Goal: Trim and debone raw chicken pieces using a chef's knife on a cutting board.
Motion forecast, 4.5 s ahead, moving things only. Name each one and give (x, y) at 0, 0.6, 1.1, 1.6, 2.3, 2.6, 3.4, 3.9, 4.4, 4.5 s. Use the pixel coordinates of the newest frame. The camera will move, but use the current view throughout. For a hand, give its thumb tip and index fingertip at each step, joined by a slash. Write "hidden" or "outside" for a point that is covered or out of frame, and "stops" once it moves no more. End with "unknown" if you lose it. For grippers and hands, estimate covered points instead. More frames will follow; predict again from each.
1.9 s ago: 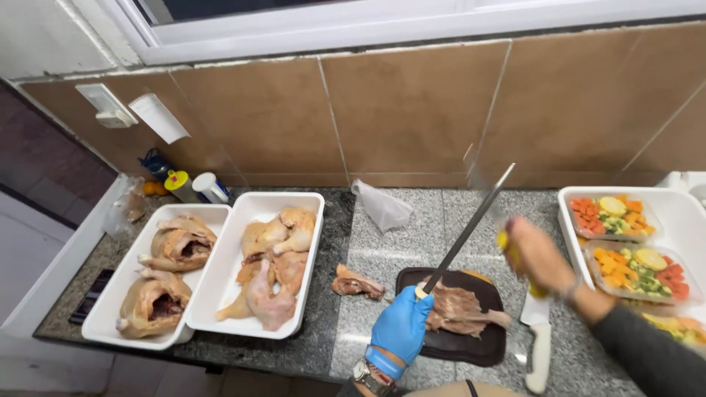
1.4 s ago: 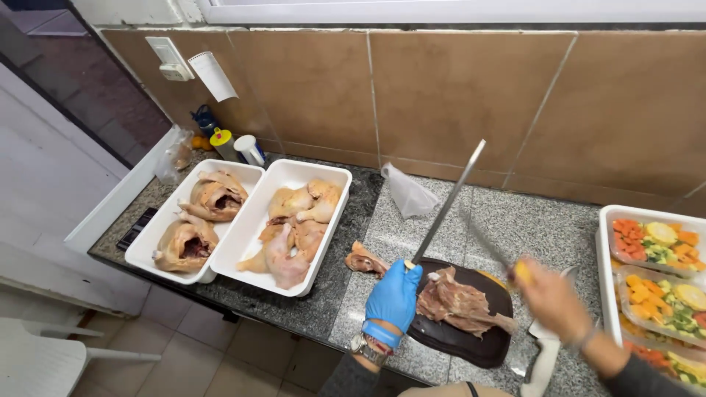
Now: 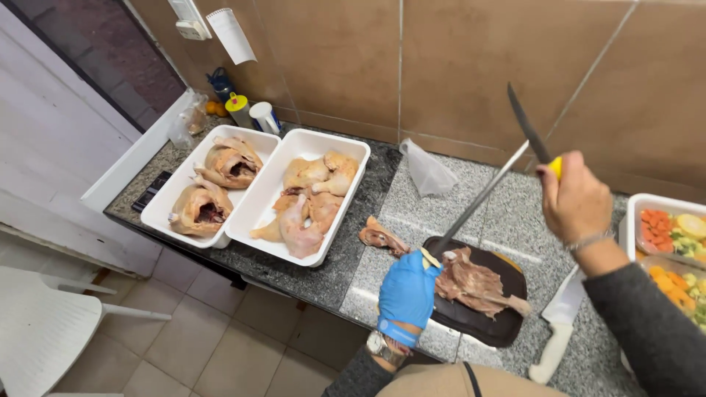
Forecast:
honing steel with cream handle: (472, 210) (470, 227) (454, 215) (472, 213) (468, 221) (442, 212) (415, 248) (409, 214) (425, 215) (425, 215)
yellow-handled knife: (538, 146) (517, 221) (514, 156) (520, 230) (527, 185) (482, 304) (519, 309) (545, 330) (539, 303) (537, 297)
left hand: (437, 264)/(422, 262) (435, 281)/(424, 278) (423, 271)/(411, 272) (435, 271)/(426, 264) (436, 277)/(429, 271) (417, 272)/(411, 268) (395, 284)/(386, 283) (400, 250)/(385, 244) (473, 278)/(464, 268) (468, 283)/(457, 278)
right hand: (537, 176)/(556, 177) (526, 225)/(512, 253) (515, 186)/(533, 185) (534, 232)/(524, 252) (529, 201)/(545, 206) (497, 306)/(503, 292) (531, 310)/(514, 328) (530, 348)/(538, 344) (564, 334)/(550, 302) (567, 328)/(545, 299)

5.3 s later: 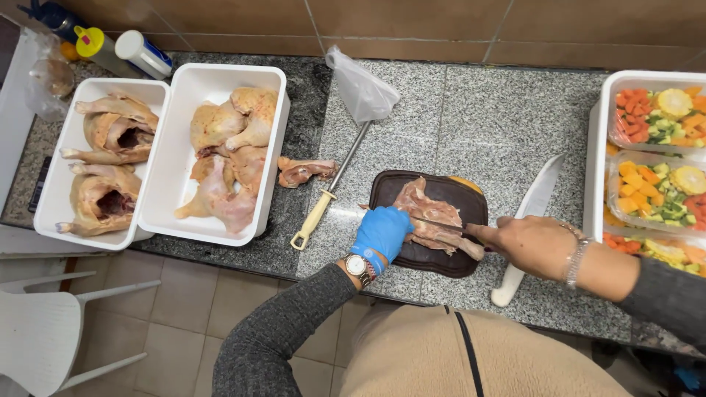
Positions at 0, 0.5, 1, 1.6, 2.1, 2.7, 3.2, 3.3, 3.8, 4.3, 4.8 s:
yellow-handled knife: (455, 228) (508, 244) (510, 292) (451, 250) (455, 246) (480, 265) (460, 270) (454, 265) (436, 272) (491, 260) (454, 256)
chicken leg meat: (430, 219) (428, 218) (429, 216) (421, 223) (418, 216) (419, 217) (424, 210) (427, 209) (427, 211) (432, 190) (423, 207)
left hand: (402, 227)/(397, 226) (405, 229)/(391, 224) (402, 221)/(393, 218) (400, 221)/(388, 215) (400, 221)/(389, 224) (403, 223)/(389, 227) (410, 219)/(396, 222) (412, 220)/(400, 222) (419, 226)/(406, 231) (416, 192)/(405, 187) (396, 229)/(385, 221)
right hand: (495, 246)/(466, 226) (534, 278)/(516, 239) (527, 322)/(527, 303) (474, 272)/(466, 264) (467, 265)/(461, 261) (480, 264)/(470, 269) (456, 262)/(451, 274) (453, 256)/(448, 268) (436, 256)/(431, 269) (481, 269)/(482, 267) (470, 288)/(483, 274)

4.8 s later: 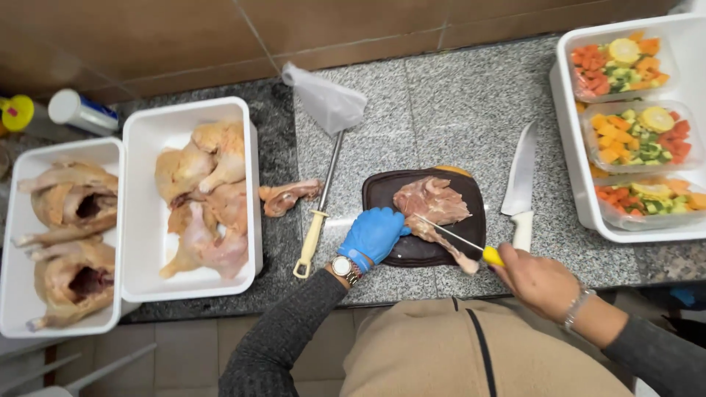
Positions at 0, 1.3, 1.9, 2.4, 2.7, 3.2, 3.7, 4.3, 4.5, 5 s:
yellow-handled knife: (472, 245) (506, 265) (557, 222) (554, 211) (561, 205) (549, 205) (503, 234) (470, 233) (447, 219) (472, 254)
chicken leg meat: (431, 204) (428, 213) (443, 218) (452, 233) (448, 229) (452, 206) (445, 210) (436, 207) (433, 203) (442, 204)
chicken leg bone: (443, 243) (337, 214) (380, 193) (380, 193) (380, 193) (380, 193) (340, 195) (334, 190) stops
left hand: (408, 233)/(394, 227) (327, 216)/(306, 205) (418, 230)/(424, 209) (431, 245)/(428, 242) (432, 235)/(427, 226) (438, 220)/(411, 205) (355, 233)/(352, 231) (400, 228)/(408, 221) (406, 226)/(416, 217) (412, 237)/(405, 230)
right hand: (498, 272)/(505, 255) (516, 295)/(529, 278) (561, 253)/(563, 252) (565, 238)/(563, 237) (570, 230)/(565, 228) (557, 228)/(554, 231) (505, 252)/(504, 253) (487, 269)/(484, 240) (467, 252)/(460, 225) (492, 289)/(483, 258)

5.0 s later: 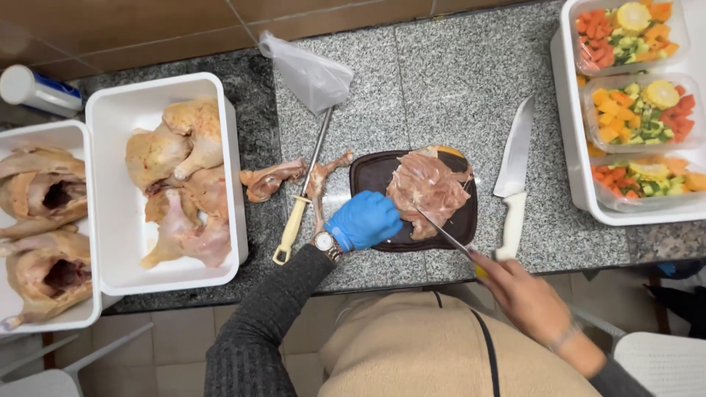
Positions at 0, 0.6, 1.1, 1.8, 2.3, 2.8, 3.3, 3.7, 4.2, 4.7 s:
yellow-handled knife: (460, 248) (454, 278) (530, 230) (560, 223) (515, 238) (484, 230) (470, 242) (496, 248) (522, 207) (522, 202)
chicken leg meat: (428, 191) (416, 198) (425, 210) (431, 178) (393, 197) (393, 197) (392, 199) (399, 201) (412, 200) (420, 183)
left hand: (398, 229)/(390, 223) (395, 243)/(396, 224) (436, 186)/(435, 170) (436, 202)/(427, 188) (375, 250)/(361, 244) (367, 155)/(375, 144) (396, 164)/(398, 161) (404, 184)/(398, 173) (422, 195)/(404, 159) (425, 212)/(422, 202)
right hand: (480, 284)/(471, 252) (466, 314)/(468, 285) (537, 261)/(549, 254) (569, 253)/(572, 242) (526, 268)/(535, 252) (488, 264)/(504, 245) (468, 275)/(487, 258) (489, 279)/(513, 266) (527, 243)/(542, 220) (547, 229)/(545, 224)

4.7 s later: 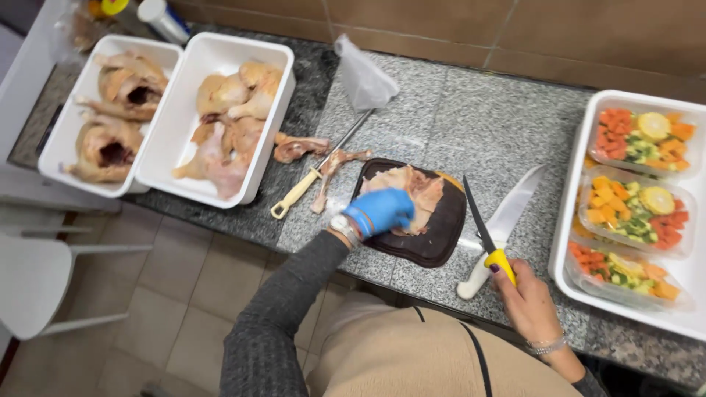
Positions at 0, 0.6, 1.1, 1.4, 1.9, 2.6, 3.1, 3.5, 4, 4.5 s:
yellow-handled knife: (488, 240) (470, 280) (421, 274) (397, 263) (385, 257) (394, 248) (406, 242) (417, 236) (414, 235) (420, 209)
chicken leg meat: (413, 195) (405, 200) (398, 201) (392, 193) (397, 200) (396, 189) (389, 190) (386, 188) (389, 191) (383, 194)
left hand: (405, 221)/(408, 212) (406, 220)/(403, 220) (401, 222)/(404, 217) (394, 224)/(403, 219) (400, 203)/(399, 202) (406, 199)/(400, 201) (383, 213)/(388, 207) (396, 206)/(394, 207) (408, 192)/(400, 193) (397, 179)/(393, 182)
right hand: (498, 271)/(501, 270) (487, 310)/(501, 298) (420, 303)/(443, 311) (386, 289)/(405, 302) (374, 284)/(391, 295) (390, 273)/(409, 279) (403, 263)/(426, 270) (414, 253)/(439, 258) (413, 252)/(437, 254) (418, 220)/(448, 219)

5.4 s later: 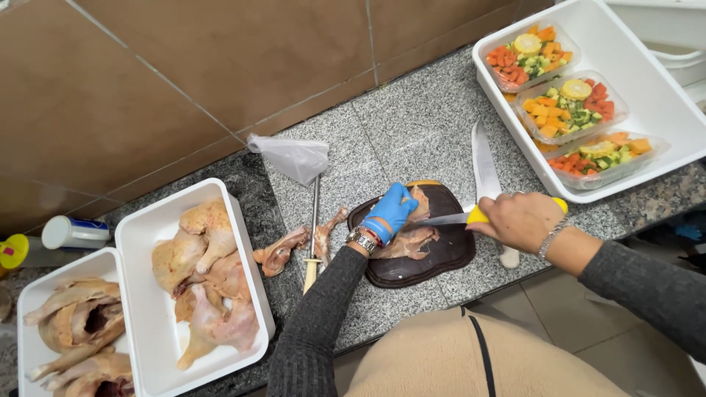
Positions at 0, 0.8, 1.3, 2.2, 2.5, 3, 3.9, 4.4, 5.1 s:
yellow-handled knife: (463, 218) (506, 203) (506, 214) (519, 252) (492, 253) (473, 210) (487, 207) (478, 194) (472, 209)
left hand: (414, 201)/(407, 201) (417, 196)/(408, 197) (411, 195)/(403, 196) (423, 224)/(402, 199) (419, 210)/(410, 203) (418, 199)/(411, 199) (412, 190)/(408, 193) (401, 187)/(398, 192) (410, 191)/(406, 194)
right hand: (469, 229)/(496, 214) (499, 219)/(533, 211) (502, 228)/(540, 223) (525, 278)/(558, 275) (500, 269)/(529, 264) (479, 223)/(503, 207) (496, 214)/(521, 196) (482, 209)/(508, 193) (478, 222)/(501, 208)

